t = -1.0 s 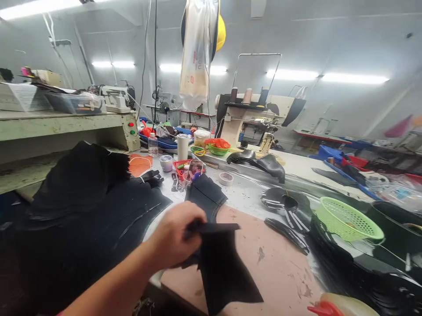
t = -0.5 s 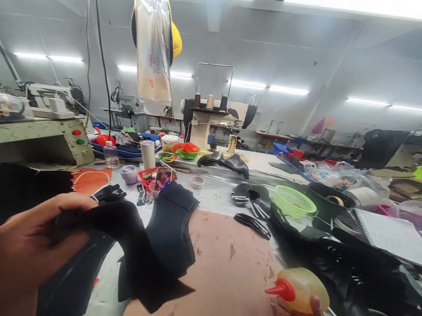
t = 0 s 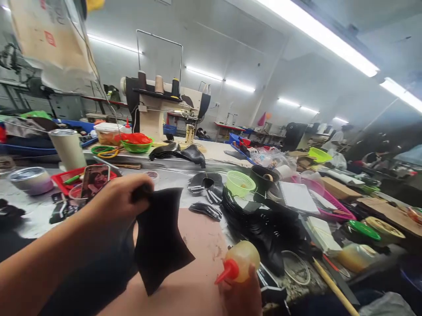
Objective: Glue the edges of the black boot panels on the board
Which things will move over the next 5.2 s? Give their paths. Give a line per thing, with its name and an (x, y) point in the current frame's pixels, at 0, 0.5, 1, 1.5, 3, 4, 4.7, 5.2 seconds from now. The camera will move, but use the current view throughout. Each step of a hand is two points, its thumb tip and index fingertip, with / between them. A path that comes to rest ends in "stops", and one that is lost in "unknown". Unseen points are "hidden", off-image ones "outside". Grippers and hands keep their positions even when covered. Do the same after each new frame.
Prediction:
black boot panel: (160, 239) (178, 216) (163, 198) (170, 196) stops
black boot panel: hidden hidden (114, 241) (114, 241) (152, 264) (153, 278) stops
black boot panel: hidden hidden hidden hidden (67, 274) (67, 274) (67, 274) (123, 223)
left hand: (138, 198)/(146, 193) (184, 181)/(186, 180) (166, 168)/(170, 164) (123, 222)/(121, 222) outside/(169, 311) (82, 290)/(94, 276) outside/(155, 306) (114, 209)/(114, 210)
right hand: (249, 262)/(229, 260) (243, 253)/(229, 252) unknown

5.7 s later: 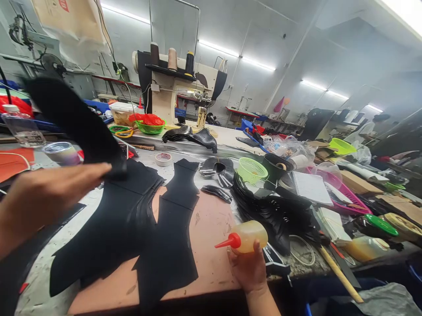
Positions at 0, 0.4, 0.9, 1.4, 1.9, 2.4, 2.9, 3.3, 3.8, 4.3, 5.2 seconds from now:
glue squeeze bottle with red nozzle: (249, 237) (248, 237) (236, 209) (225, 196) (226, 196) (224, 199) (223, 205) (223, 216) (228, 228) (235, 240) (251, 246)
black boot panel: (76, 123) (105, 218) (111, 212) stops
left hand: (90, 180)/(103, 169) (126, 224)/(121, 232) (174, 212)/(184, 205) (186, 206)/(194, 199) (185, 206)/(194, 199) (186, 206)/(195, 199) (187, 206)/(195, 200) (187, 207)/(195, 200) (188, 207)/(196, 199) (189, 206)/(197, 199) (182, 196)/(188, 189)
right hand: (252, 239)/(240, 232) (253, 239)/(241, 231) (235, 206)/(235, 206) (221, 193)/(226, 195) (222, 193)/(227, 194) (221, 196)/(225, 196) (219, 203)/(223, 204) (220, 215)/(223, 214) (225, 228)/(229, 222) (231, 240)/(235, 232) (261, 244)/(244, 244)

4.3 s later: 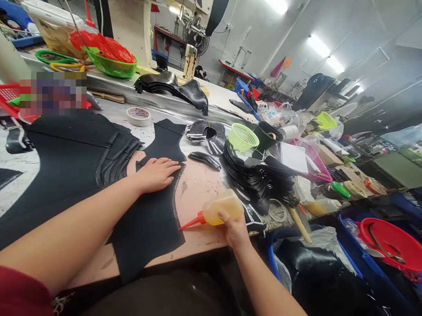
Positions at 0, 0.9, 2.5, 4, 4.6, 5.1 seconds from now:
glue squeeze bottle with red nozzle: (221, 209) (239, 215) hidden (246, 220) (244, 217) (239, 213)
black boot panel: (150, 218) (150, 218) (151, 147) (157, 144) stops
black boot panel: (59, 180) (59, 180) (59, 180) (59, 180) (70, 211) (128, 216)
left hand: (170, 176)/(179, 168) (161, 164)/(169, 157) (158, 113)/(158, 111) (100, 299)/(86, 309) (52, 204)/(67, 182) (151, 256)/(160, 238)
right hand: (218, 211)/(221, 201) (250, 214)/(231, 213) (241, 173)/(225, 165) (258, 222)/(238, 210) (256, 221)/(237, 209) (247, 213)/(232, 206)

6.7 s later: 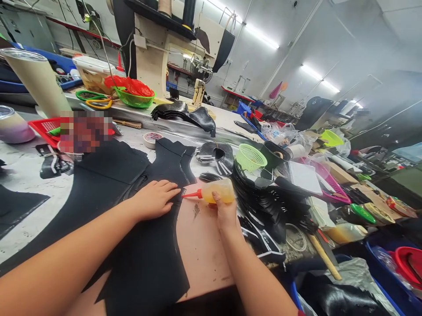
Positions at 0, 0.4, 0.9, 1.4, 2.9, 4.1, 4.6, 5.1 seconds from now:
glue squeeze bottle with red nozzle: (217, 192) (216, 196) (216, 199) (217, 198) (224, 229) (251, 261) (263, 269) (265, 260)
left hand: (168, 202)/(179, 192) (169, 202)/(179, 192) (173, 200)/(176, 203) (174, 196)/(173, 198) (177, 195)/(176, 197) (179, 194)/(178, 196) unknown
right hand: (213, 190)/(216, 189) (212, 195)/(215, 192) (212, 198)/(216, 193) (213, 196)/(217, 193) (221, 232)/(221, 222) (256, 265)/(242, 251) (276, 272)/(251, 262) (278, 263)/(251, 248)

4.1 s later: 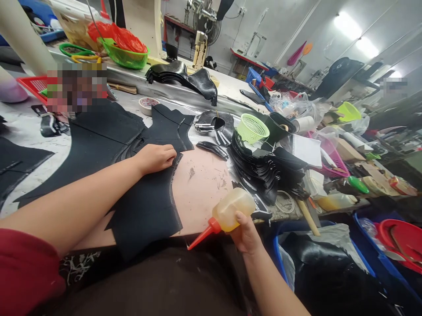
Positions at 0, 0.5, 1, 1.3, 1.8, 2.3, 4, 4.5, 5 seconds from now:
glue squeeze bottle with red nozzle: (232, 211) (243, 217) (245, 210) (242, 194) (241, 193) (239, 194) hidden hidden (241, 197)
black boot panel: (148, 204) (148, 204) (148, 204) (141, 196) (146, 193) (147, 197) hidden hidden (149, 206)
right hand: (235, 212)/(227, 205) (252, 218)/(233, 213) (255, 211)/(234, 203) (249, 196)/(231, 190) stops

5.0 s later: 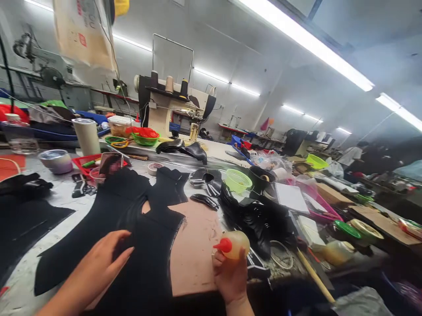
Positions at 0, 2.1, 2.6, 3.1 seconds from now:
glue squeeze bottle with red nozzle: (233, 246) (240, 252) (238, 249) (237, 246)
right hand: (244, 245)/(228, 243) (244, 255)/(226, 254) unknown

